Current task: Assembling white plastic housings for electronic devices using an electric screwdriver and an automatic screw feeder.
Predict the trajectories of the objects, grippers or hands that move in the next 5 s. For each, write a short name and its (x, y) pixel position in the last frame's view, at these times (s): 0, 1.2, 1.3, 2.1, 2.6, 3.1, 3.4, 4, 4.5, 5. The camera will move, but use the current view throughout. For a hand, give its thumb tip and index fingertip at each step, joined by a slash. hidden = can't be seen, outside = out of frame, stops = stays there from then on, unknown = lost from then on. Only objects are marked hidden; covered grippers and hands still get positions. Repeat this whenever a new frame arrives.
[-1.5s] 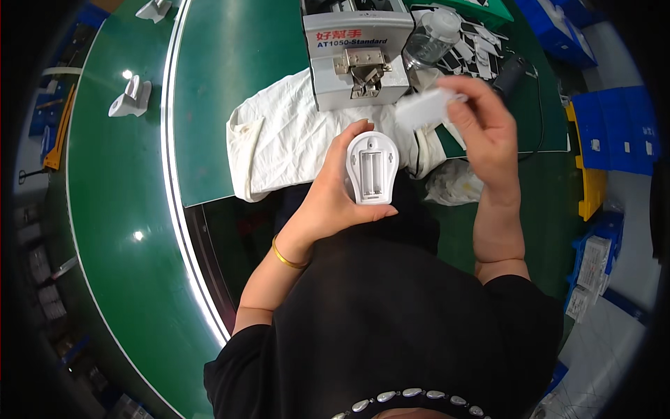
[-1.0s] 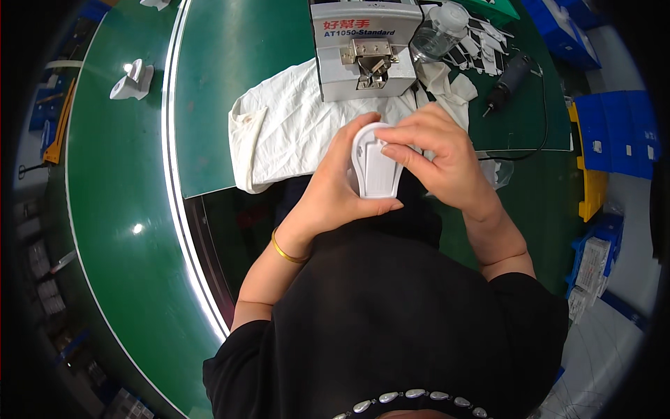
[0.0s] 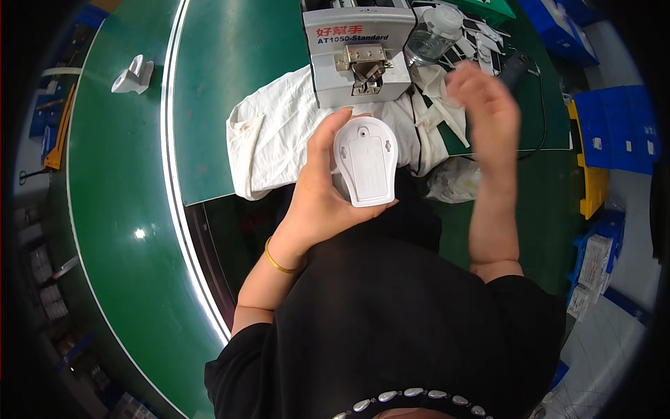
white plastic housing: (365, 160) (368, 158) (368, 157) (371, 157) (373, 157) (372, 156) (370, 149) (279, 133) (113, 164) (123, 130)
white battery cover: (367, 168) (376, 169) (376, 170) (381, 172) (382, 173) (381, 173) hidden hidden hidden hidden
dark electric screwdriver: (512, 70) outside outside (465, 63) (448, 46) (437, 33) (518, 49) (502, 97) (504, 85) (515, 76)
left hand: (388, 201)/(349, 112) (381, 190)/(387, 144) (381, 189)/(387, 144) (383, 189)/(387, 144) (385, 190)/(388, 143) (385, 189)/(388, 141) (384, 188)/(395, 152) (276, 169)/(268, 142) (150, 156)/(142, 164) (173, 368)/(170, 376)
right hand: (466, 85)/(460, 70) (367, 8)/outside (361, 4)/outside (391, 81)/(399, 25) (380, 75)/(393, 28) (367, 75)/(380, 39) (513, 31)/(506, 10) (496, 74)/(497, 73) (502, 69)/(513, 67) (385, 101)/(375, 71)

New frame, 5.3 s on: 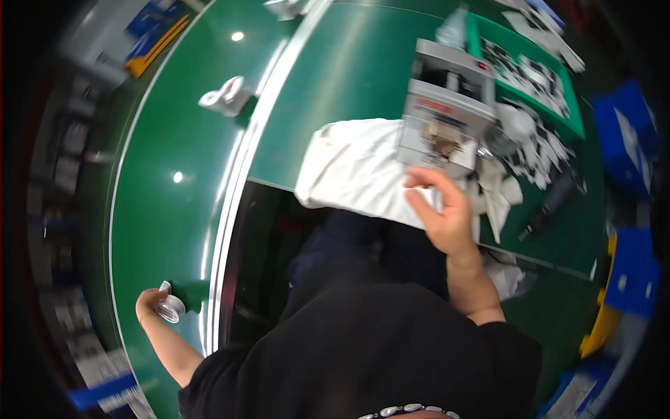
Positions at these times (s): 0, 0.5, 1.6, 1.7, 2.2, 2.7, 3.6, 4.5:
white plastic housing: (169, 304) (414, 202) (420, 214) (422, 216) (422, 224) (415, 216) (418, 219) (425, 223)
white battery cover: hidden hidden (540, 172) (498, 207) (421, 230) (410, 234) (415, 223) (417, 232)
dark electric screwdriver: (553, 201) (553, 201) (553, 201) (553, 201) (553, 201) (553, 201) (555, 206) (473, 97)
left hand: (162, 292)/(164, 292) (393, 164)/(407, 150) (418, 255)/(428, 174) (419, 260)/(430, 175) (416, 262)/(432, 184) (411, 222)/(420, 178) (408, 247)/(427, 194) (412, 248)/(433, 211)
right hand: (410, 194)/(410, 171) (404, 233)/(454, 179) (542, 186)/(548, 169) (510, 206)/(521, 178) (434, 222)/(434, 202) (421, 221)/(443, 173) (552, 196)/(562, 198) (448, 90)/(498, 50)

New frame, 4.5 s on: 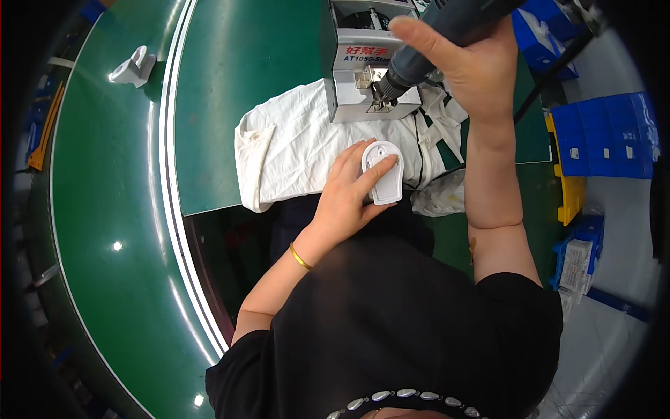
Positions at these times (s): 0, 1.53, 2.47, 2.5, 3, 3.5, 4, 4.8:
white plastic housing: (382, 172) (384, 172) (379, 170) (380, 170) (371, 173) (351, 169) (329, 169) (365, 178)
white battery cover: (386, 184) (390, 185) (384, 181) (384, 182) (374, 181) (348, 170) (321, 169) (365, 183)
dark electric screwdriver: (455, 28) (487, 106) (514, 88) (522, 88) (493, 103) (497, 62) (495, 59) (496, 88)
left hand: (386, 202)/(395, 157) (383, 201)/(394, 160) (383, 199)/(393, 157) (383, 200)/(393, 157) (372, 202)/(381, 159) (353, 187)/(355, 145) (328, 184)/(326, 141) (365, 200)/(364, 150)
right hand: (398, 26)/outside (435, 105)/(447, 61) (479, 77)/(482, 44) (498, 68)/(499, 48) (487, 83)/(491, 86) (477, 51)/(495, 75) (473, 49)/(495, 83) (494, 85)/(500, 82)

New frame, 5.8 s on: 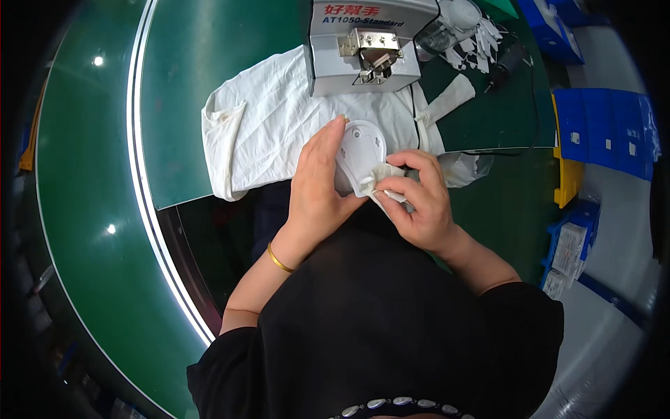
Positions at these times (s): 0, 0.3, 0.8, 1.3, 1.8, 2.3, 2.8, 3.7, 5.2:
white plastic housing: (360, 156) (354, 154) (355, 163) (350, 168) (350, 174) (352, 180) (344, 182) (329, 168) (85, 84)
small white wiping rag: (385, 180) (385, 184) (385, 183) (387, 184) (388, 179) (393, 183) (406, 186) (450, 85) (450, 85)
left hand: (367, 185)/(341, 118) (368, 182)/(336, 114) (368, 181)/(338, 113) (369, 180)/(338, 114) (367, 180)/(338, 113) (368, 180)/(338, 112) (369, 181)/(337, 110) (356, 172)/(285, 95) (138, 310)/(115, 321)
right hand: (383, 192)/(387, 183) (376, 194)/(382, 183) (375, 188)/(381, 179) (377, 188)/(382, 181) (380, 191)/(380, 176) (376, 183)/(377, 172) (394, 169)/(395, 156) (381, 167)/(382, 113) (303, 127)/(302, 96)

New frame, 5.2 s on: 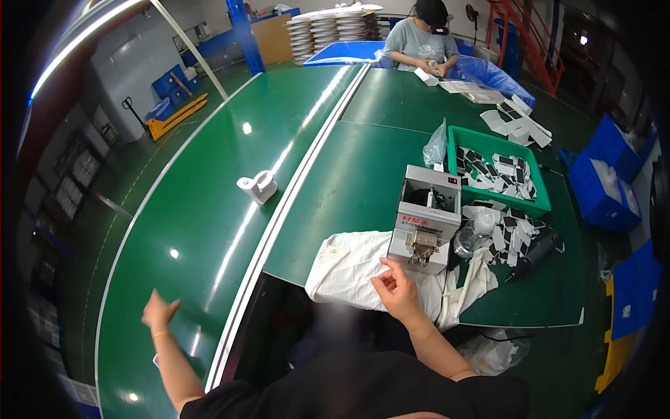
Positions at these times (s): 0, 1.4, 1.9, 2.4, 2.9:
white plastic housing: (157, 360) (366, 271) (415, 298) (413, 302) (402, 300)
left hand: (180, 308)/(155, 294) (358, 263)/(385, 280) (400, 334)/(407, 267) (400, 331)/(398, 277) (401, 334)/(397, 276)
right hand: (373, 280)/(380, 262) (407, 275)/(411, 248) (422, 290)/(413, 279) (493, 244)/(500, 241) (494, 244)/(503, 226)

